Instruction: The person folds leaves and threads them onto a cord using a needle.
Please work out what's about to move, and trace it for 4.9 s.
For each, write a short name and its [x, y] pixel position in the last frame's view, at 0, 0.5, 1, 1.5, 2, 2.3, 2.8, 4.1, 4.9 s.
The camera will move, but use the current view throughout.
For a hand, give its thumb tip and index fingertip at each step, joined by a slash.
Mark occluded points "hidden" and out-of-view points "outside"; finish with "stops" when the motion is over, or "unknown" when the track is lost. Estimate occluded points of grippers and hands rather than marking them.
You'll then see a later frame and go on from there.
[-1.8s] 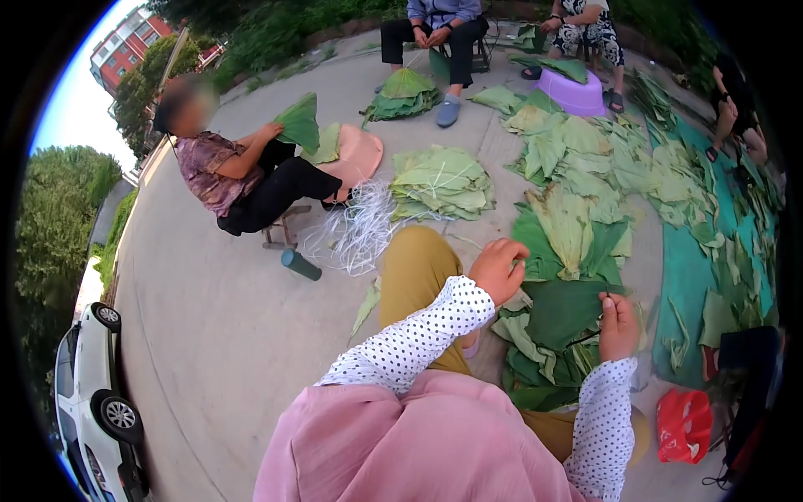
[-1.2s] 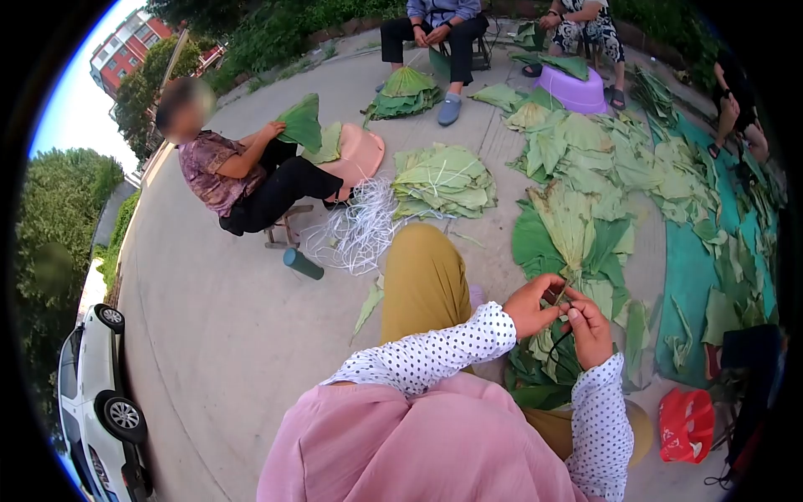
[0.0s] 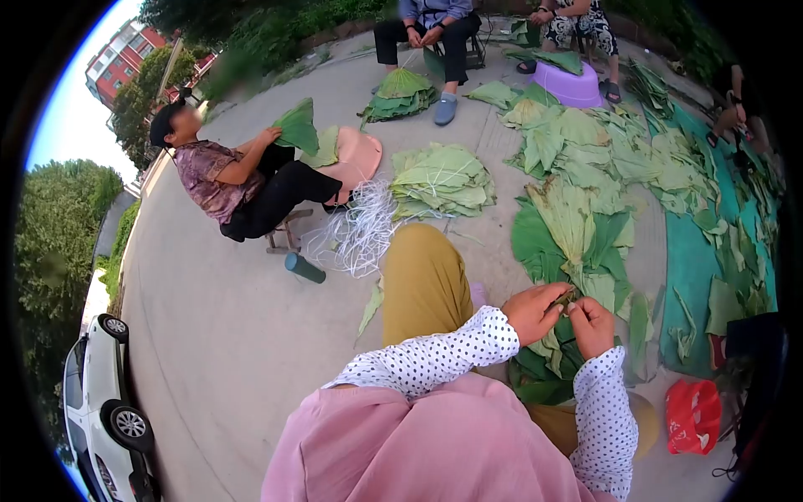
needle with black cord: [566, 312] [566, 307] [561, 308] [557, 304] [556, 315] [568, 320] [588, 319] [593, 299] [583, 291]
dark green leaf: [565, 311] [565, 307] [564, 323] [550, 322] [557, 352] [545, 340] [544, 357] stops
broad pale-backed leaf: [600, 287] [600, 287] [600, 287] [600, 287] [600, 287] [600, 287] [600, 287] [591, 268] [568, 316]
left hand: [558, 308]/[566, 284] [559, 299]/[565, 289] [556, 298]/[552, 298] [553, 293]/[550, 291] [546, 276]/[546, 277] [558, 294]/[558, 293] [575, 276]/[572, 279] [564, 251]/[576, 243] [560, 286]/[563, 278]
right hand: [573, 306]/[573, 315] [573, 308]/[572, 314] [570, 308]/[577, 284] [574, 315]/[571, 306] [583, 356]/[582, 349] [573, 309]/[566, 301] [566, 336]/[569, 330] [606, 293]/[597, 291] [585, 301]/[583, 298]

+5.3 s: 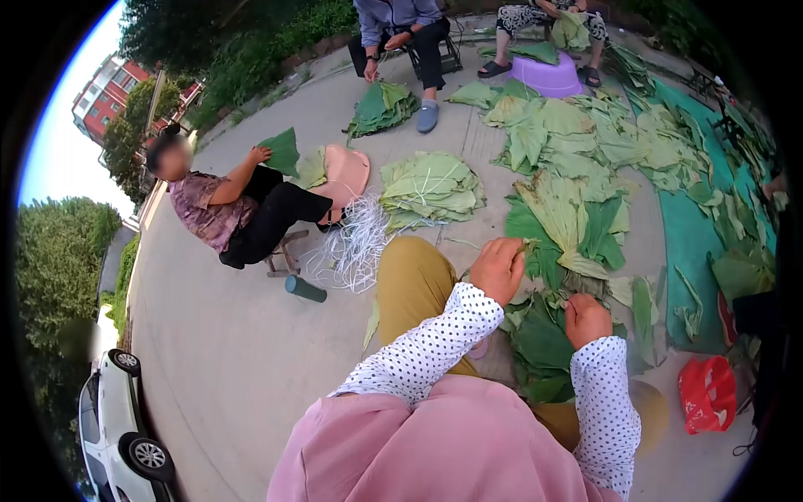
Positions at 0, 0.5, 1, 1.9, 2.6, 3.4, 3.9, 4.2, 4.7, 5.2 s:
needle with black cord: [561, 305] [549, 297] [549, 300] [545, 291] [551, 309] [583, 320] [589, 312] [589, 316] [560, 292] [553, 289]
broad pale-backed leaf: [540, 282] [543, 320] [541, 333] [519, 294] [538, 338] [570, 319] stops
pointed green leaf: [598, 223] [598, 223] [598, 223] [598, 223] [598, 223] [598, 223] [603, 218] [616, 214] [524, 272] [536, 302]
left hand: [520, 256]/[518, 243] [546, 296]/[544, 285] [546, 295]/[546, 292] [540, 283]/[537, 282] [530, 281]/[530, 281] [575, 267]/[577, 259] [585, 262]/[594, 257] [599, 221]/[596, 212] [532, 221]/[534, 222] [546, 268]/[548, 268]
right hand: [569, 305]/[572, 303] [552, 303]/[552, 307] [553, 303]/[552, 306] [567, 302]/[562, 289] [567, 305]/[566, 296] [550, 337]/[548, 328] [560, 325]/[558, 320] [557, 327]/[556, 321] [564, 300]/[566, 301] [559, 296]/[562, 297]

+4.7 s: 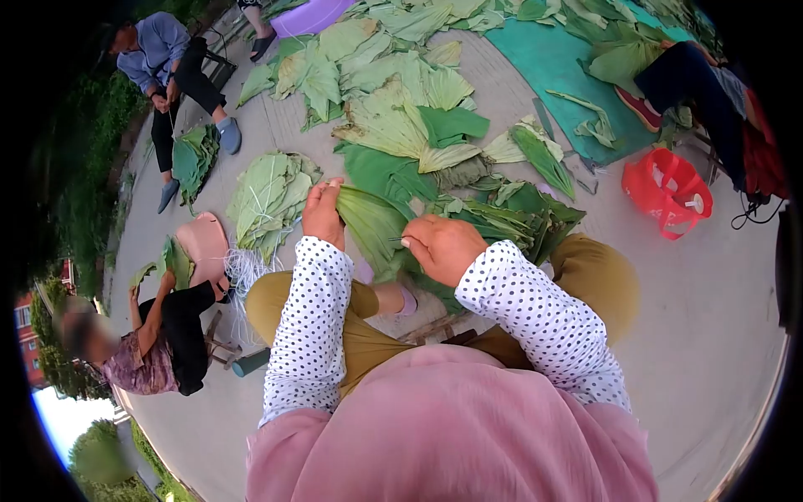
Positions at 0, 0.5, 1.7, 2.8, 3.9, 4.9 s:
needle with black cord: [401, 240] [392, 243] [405, 245] [402, 243] [407, 267] [433, 192]
pointed green leaf: [374, 226] [398, 252] [447, 260] [453, 261] [454, 251] [454, 245]
left hand: [333, 184]/[338, 181] [370, 227]/[375, 221] [395, 250]/[392, 240] [387, 251]/[384, 251] [332, 261]/[338, 258] [440, 154]/[436, 137]
right hand: [412, 245]/[417, 242] [403, 245]/[409, 242] [401, 252]/[405, 251] [407, 237]/[409, 233] [483, 215]/[488, 203] [440, 201]/[430, 206]

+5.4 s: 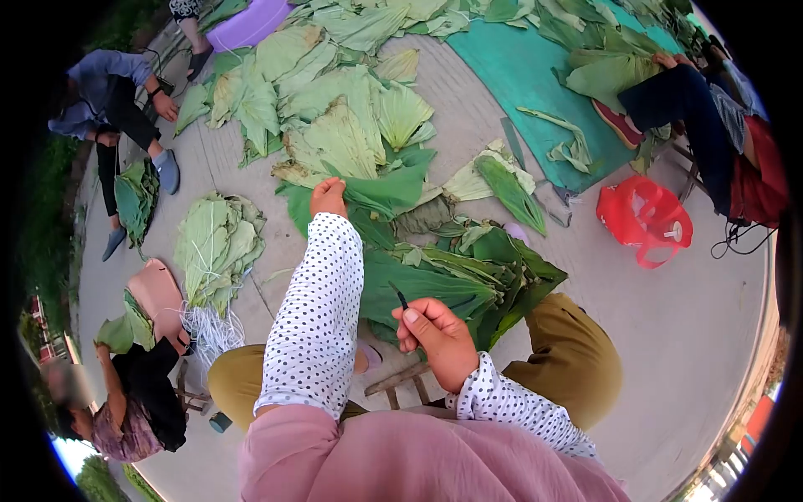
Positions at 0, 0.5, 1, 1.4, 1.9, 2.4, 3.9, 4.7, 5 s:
needle with black cord: [403, 301] [387, 374] [350, 386] [340, 376] [335, 396] [329, 399] [331, 383] [339, 379] [346, 375]
folded green leaf: [386, 188] [281, 367] [361, 385] [356, 381] [337, 374] [328, 396] [337, 384] [343, 381] [345, 373]
left hand: [341, 187]/[335, 178] [239, 374]/[254, 342] [329, 374]/[333, 351] [325, 380]/[325, 363] [315, 377]/[320, 373] [316, 406]/[313, 412] [314, 383]/[319, 367] [330, 395]/[335, 378] [334, 387]/[340, 371]
right hand: [414, 310]/[402, 312] [390, 385]/[382, 377] [360, 394]/[356, 390] [348, 387]/[347, 380] [346, 404]/[339, 401] [336, 407]/[332, 398] [337, 389]/[337, 382] [346, 385]/[346, 372] [353, 383]/[355, 371]

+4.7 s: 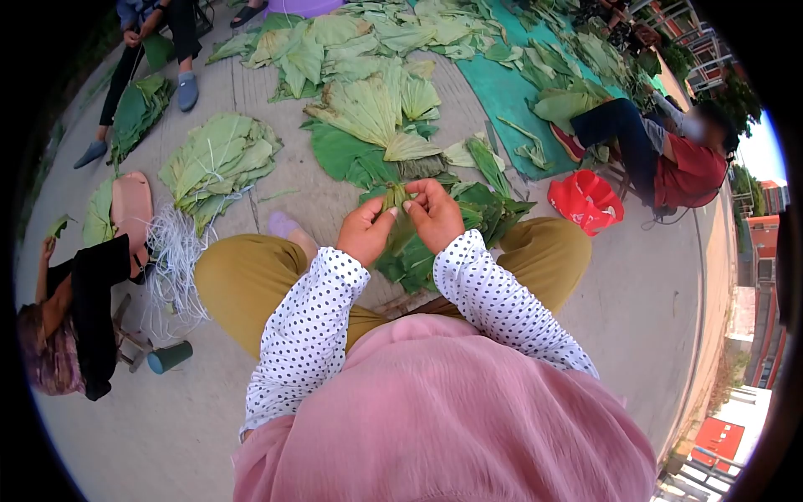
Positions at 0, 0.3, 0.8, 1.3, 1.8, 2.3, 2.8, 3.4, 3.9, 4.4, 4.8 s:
needle with black cord: [403, 201] [405, 204] [403, 206] [415, 202] [433, 197] [425, 178] [420, 167] [403, 183] [408, 246] [411, 248] [415, 249]
folded green leaf: [398, 213] [397, 210] [396, 215] [401, 214] [415, 226] [415, 223] [424, 237] [436, 233] [445, 221] stops
left hand: [394, 212]/[399, 200] [392, 213]/[397, 202] [397, 206]/[400, 200] [394, 198]/[410, 201] [394, 189]/[415, 190] [327, 157]/[379, 159] [333, 151]/[382, 156] [353, 162]/[376, 165] [399, 233]/[398, 235] [405, 253]/[403, 249] [396, 257]/[394, 254]
right hand: [409, 205]/[412, 192] [412, 209]/[414, 201] [415, 206]/[421, 189] [417, 209]/[422, 201] [445, 198]/[445, 202] [467, 199]/[468, 201] [479, 213]/[486, 216] [474, 204]/[489, 197] [407, 236]/[399, 234] [407, 253]/[408, 255] [408, 255]/[409, 253]

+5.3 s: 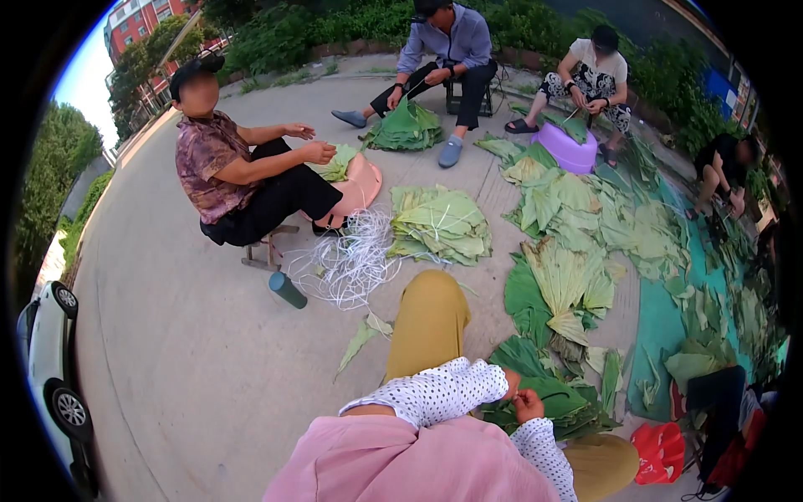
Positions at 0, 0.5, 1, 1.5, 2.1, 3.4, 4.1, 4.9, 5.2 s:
needle with black cord: [524, 395] [523, 398] [520, 399] [534, 398] [547, 399] [564, 386] [548, 371] stops
small pale yellowish leaf: [567, 329] [567, 329] [567, 329] [567, 329] [567, 329] [559, 306] [529, 370] [522, 380] [532, 360]
left hand: [510, 395]/[508, 390] [511, 399]/[504, 394] [506, 396]/[503, 394] [504, 399]/[499, 395] [502, 394]/[501, 392] [554, 295]/[545, 287] [538, 370]/[544, 358] [536, 368]/[538, 366] [538, 366]/[538, 365]
right hand: [514, 397]/[515, 395] [515, 398]/[515, 398] [512, 400]/[513, 399] [510, 401]/[512, 401] [506, 402]/[506, 400] [527, 376]/[526, 375] [551, 375]/[549, 375] [548, 379]/[549, 379] [554, 376]/[558, 368]

